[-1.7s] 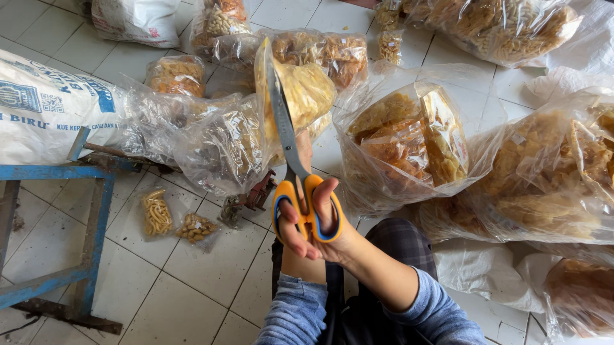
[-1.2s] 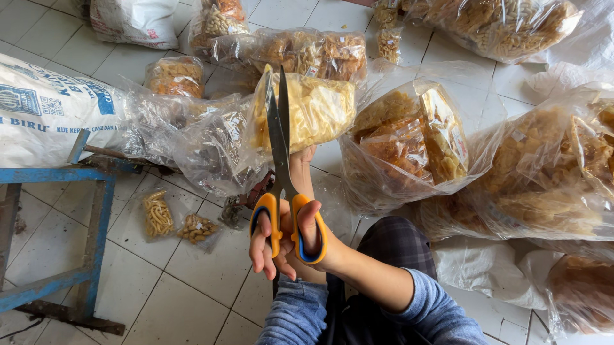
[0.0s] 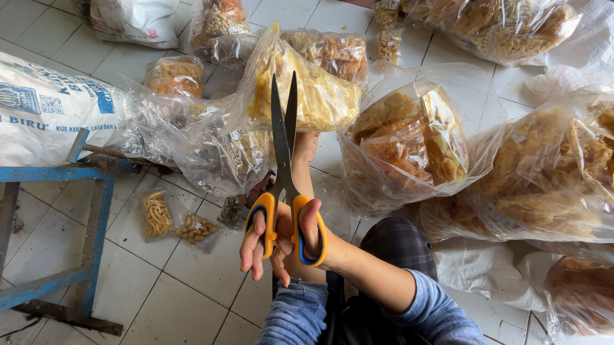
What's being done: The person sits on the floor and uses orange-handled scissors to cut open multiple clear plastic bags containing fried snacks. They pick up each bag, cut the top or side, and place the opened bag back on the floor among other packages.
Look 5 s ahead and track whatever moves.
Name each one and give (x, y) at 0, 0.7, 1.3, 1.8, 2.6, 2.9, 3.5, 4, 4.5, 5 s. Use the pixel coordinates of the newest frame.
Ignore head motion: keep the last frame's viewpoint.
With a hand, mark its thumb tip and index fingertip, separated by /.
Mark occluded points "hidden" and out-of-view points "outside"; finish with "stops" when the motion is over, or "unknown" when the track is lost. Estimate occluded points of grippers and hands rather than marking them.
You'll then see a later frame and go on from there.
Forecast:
orange-handled scissors: (284, 178) (427, 116) (552, 105) (570, 107) (536, 104) (502, 93) (432, 90) (360, 111) (398, 102) (437, 98)
yellow chips packet with barcode label: (302, 91) (325, 70) (364, 69) (348, 56) (382, 63) (408, 111) (376, 121) stops
large open clear bag of snack packets: (411, 142) (411, 142) (411, 142) (411, 142) (411, 142) (411, 142) (416, 148) (409, 149) (395, 148) (395, 148)
left hand: (273, 227)/(262, 246) (341, 123)/(330, 98) (370, 128)/(357, 103) (357, 116)/(336, 90) (359, 118)/(344, 98) (350, 127)/(355, 103) (347, 123)/(336, 109) (355, 125)/(341, 117) (233, 128)/(230, 127) (228, 165)/(222, 153)
right hand: (324, 201)/(261, 229) (452, 163)/(371, 154) (541, 124)/(481, 131) (521, 110)/(517, 113) (487, 114)/(509, 124) (469, 117)/(480, 117) (398, 118)/(420, 113) (361, 127)/(377, 121) (377, 130)/(397, 122) (406, 119)/(423, 118)

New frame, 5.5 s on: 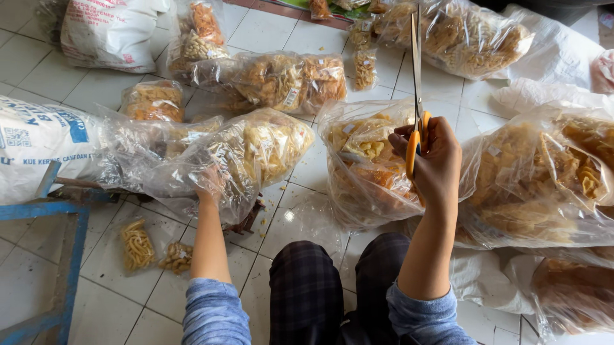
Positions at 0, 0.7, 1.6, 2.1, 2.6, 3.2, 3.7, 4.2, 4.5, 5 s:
orange-handled scissors: (419, 110) (408, 118) (347, 160) (334, 163) (297, 190) (273, 229) (268, 217) (272, 192) (272, 193) (264, 204)
yellow chips packet with red and white label: hidden (173, 195) (262, 139) (220, 152) (208, 160) (197, 168) (206, 154) (257, 156) (252, 154) (252, 154)
left hand: (224, 170)/(214, 164) (145, 205)/(138, 207) (243, 147)/(238, 137) (208, 166)/(209, 159) (185, 176)/(184, 165) (173, 191)/(174, 181) (177, 177)/(176, 168) (212, 143)/(218, 143) (231, 147)/(214, 154) (232, 146)/(218, 157)
right hand: (393, 135)/(409, 133) (384, 140)/(404, 135) (353, 186)/(334, 175) (339, 194)/(336, 192) (306, 218)/(302, 212) (292, 246)/(310, 253) (286, 234)/(295, 239) (277, 198)/(294, 218) (276, 204)/(298, 220) (274, 201)/(274, 232)

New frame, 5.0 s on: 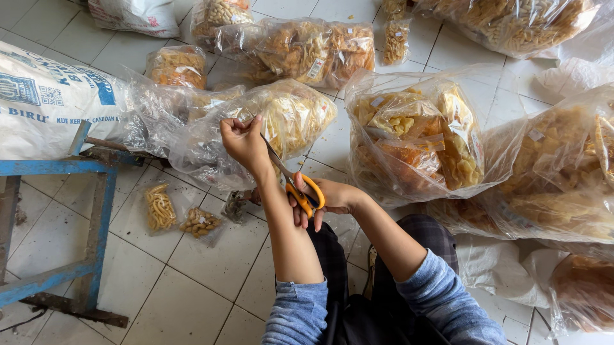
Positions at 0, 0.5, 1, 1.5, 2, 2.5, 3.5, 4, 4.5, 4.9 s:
orange-handled scissors: (287, 175) (291, 176) (294, 166) (289, 157) (288, 163) (292, 168) (298, 175) (300, 174) (312, 148) (295, 168)
yellow chips packet with red and white label: (276, 125) (279, 121) (280, 121) (280, 117) (274, 114) (275, 115) (267, 107) (270, 106) (275, 115) (275, 115)
left hand: (257, 115)/(243, 125) (255, 117)/(240, 128) (266, 117)/(245, 126) (263, 117)/(242, 126) (255, 114)/(259, 125) (260, 113)/(261, 123) (247, 112)/(249, 126) (252, 111)/(252, 128) (259, 108)/(265, 121) (245, 112)/(248, 113)
right hand: (299, 173)/(295, 205) (309, 173)/(295, 212) (312, 154)/(291, 195) (308, 152)/(292, 187) (292, 171)/(302, 195) (306, 170)/(295, 196) (316, 177)/(302, 206) (317, 175)/(305, 206) (332, 150)/(307, 181) (308, 174)/(300, 201)

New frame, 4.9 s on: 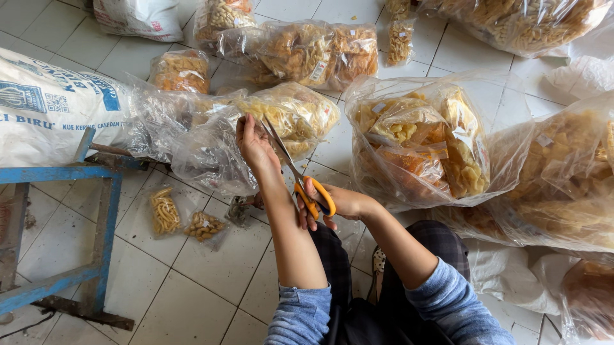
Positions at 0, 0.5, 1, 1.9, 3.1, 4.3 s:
orange-handled scissors: (296, 174) (296, 171) (293, 174) (290, 187) (301, 184) (316, 141)
yellow chips packet with red and white label: (276, 120) (276, 116) (275, 106) (266, 106) (269, 104) (316, 99)
left hand: (247, 117)/(249, 118) (258, 113)/(261, 126) (248, 121)/(247, 118) (237, 122)/(238, 122) (240, 122)/(240, 119) (296, 107)/(293, 122)
right hand: (309, 181)/(302, 207) (311, 175)/(299, 204) (315, 177)/(297, 208) (308, 200)/(296, 220) (315, 191)/(306, 214) (339, 153)/(310, 179)

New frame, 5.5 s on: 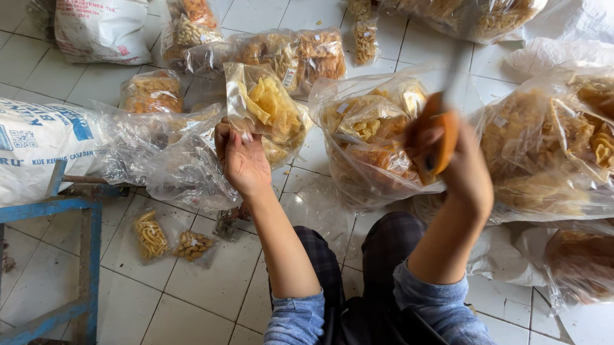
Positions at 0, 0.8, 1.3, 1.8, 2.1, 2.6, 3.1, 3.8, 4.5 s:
orange-handled scissors: (449, 96) (516, 87) (511, 88) (506, 85) (522, 88) (519, 82) (516, 83) (512, 91) (530, 93)
yellow chips packet with red and white label: (266, 103) (439, 31) (443, 129) (435, 143) (426, 136) (426, 136) (426, 136) (443, 155) (447, 154)
large open clear bag of snack packets: (379, 142) (379, 142) (379, 142) (379, 142) (390, 144) (385, 142) (379, 144) (409, 147) (409, 147)
left hand: (231, 134)/(234, 137) (306, 40)/(323, 39) (395, 129)/(382, 73) (407, 140)/(415, 105) (380, 70)/(371, 58) (374, 80)/(367, 80) (371, 88)/(366, 91) (402, 144)/(409, 123) (248, 108)/(240, 95)
right hand: (422, 128)/(415, 121) (479, 116)/(509, 112) (475, 116)/(500, 112) (475, 116)/(499, 110) (484, 117)/(512, 108) (483, 115)/(508, 108) (479, 115)/(505, 112) (482, 122)/(506, 114) (494, 121)/(527, 124)

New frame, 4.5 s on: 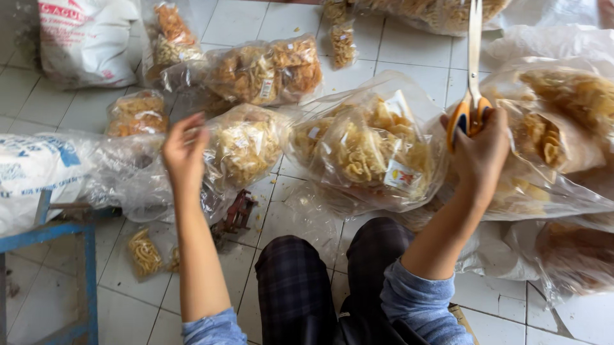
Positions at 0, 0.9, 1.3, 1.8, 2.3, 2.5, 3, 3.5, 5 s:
orange-handled scissors: (473, 91) (362, 99) (346, 95) (349, 103) (311, 126) (308, 126) (294, 138) (247, 160) (275, 129)
yellow chips packet with white label and small sticker: hidden hidden hidden (189, 188) (149, 169) (145, 113) (218, 117) (226, 150) (217, 168)
left hand: (206, 130)/(198, 118) (235, 183)/(233, 181) (237, 183)/(236, 180) (167, 207)/(163, 205) (108, 232)/(101, 234) (111, 185)/(108, 185) (187, 149)/(190, 149) (224, 154)/(224, 154) (165, 174)/(156, 173)
right hand: (444, 121)/(474, 121) (349, 122)/(347, 121) (330, 118)/(333, 113) (334, 124)/(338, 120) (296, 162)/(303, 146) (297, 162)/(305, 154) (286, 164)/(301, 157) (267, 175)/(272, 151) (269, 161)/(287, 142)

